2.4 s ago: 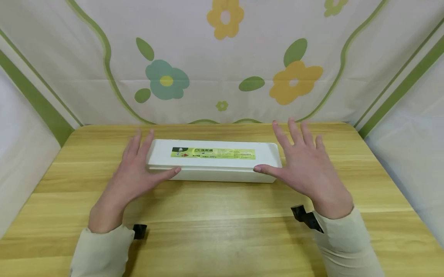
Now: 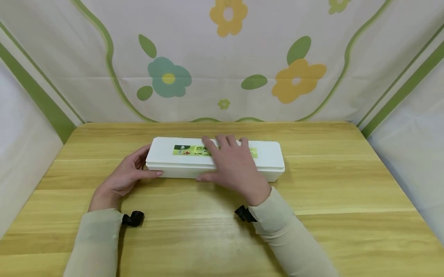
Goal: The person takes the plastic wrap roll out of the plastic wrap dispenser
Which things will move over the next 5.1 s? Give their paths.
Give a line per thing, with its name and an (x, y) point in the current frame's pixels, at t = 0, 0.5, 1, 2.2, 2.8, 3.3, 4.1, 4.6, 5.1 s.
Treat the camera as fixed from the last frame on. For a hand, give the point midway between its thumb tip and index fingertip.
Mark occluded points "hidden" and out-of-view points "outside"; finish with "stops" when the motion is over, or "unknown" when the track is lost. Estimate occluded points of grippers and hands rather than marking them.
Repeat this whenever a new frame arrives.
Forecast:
right hand: (199, 160) (183, 157) (179, 157) (179, 156) (178, 155) (178, 155) (180, 155) stops

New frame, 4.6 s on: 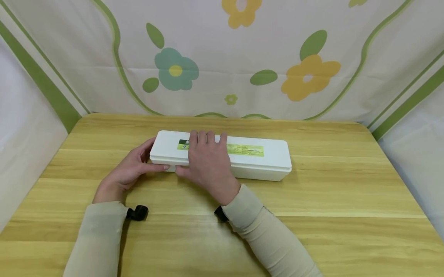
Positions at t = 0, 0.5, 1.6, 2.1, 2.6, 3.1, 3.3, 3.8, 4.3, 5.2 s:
right hand: (187, 150) (187, 151) (177, 147) (177, 148) (177, 146) (180, 151) (186, 151) (193, 151) (212, 153) (214, 147)

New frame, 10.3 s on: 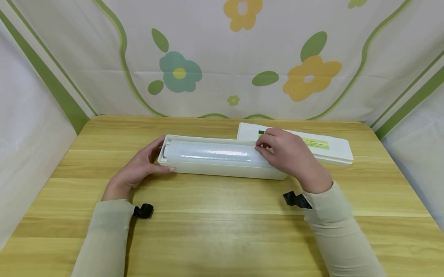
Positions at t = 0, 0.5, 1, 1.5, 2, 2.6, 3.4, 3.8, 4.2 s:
right hand: (260, 149) (248, 158) (246, 159) (240, 159) (236, 159) (234, 157) (235, 156) (237, 154) (242, 155)

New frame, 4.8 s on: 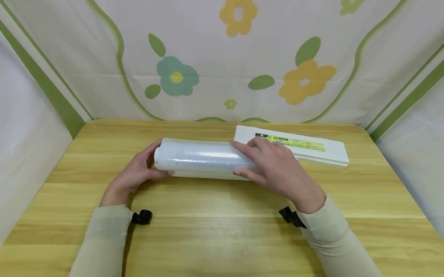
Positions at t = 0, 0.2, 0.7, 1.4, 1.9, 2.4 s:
plastic wrap roll: (223, 157) (224, 157) (227, 159) (243, 167) (256, 180) (261, 187)
right hand: (234, 160) (231, 163) (233, 163) (250, 172) (260, 186) (263, 194)

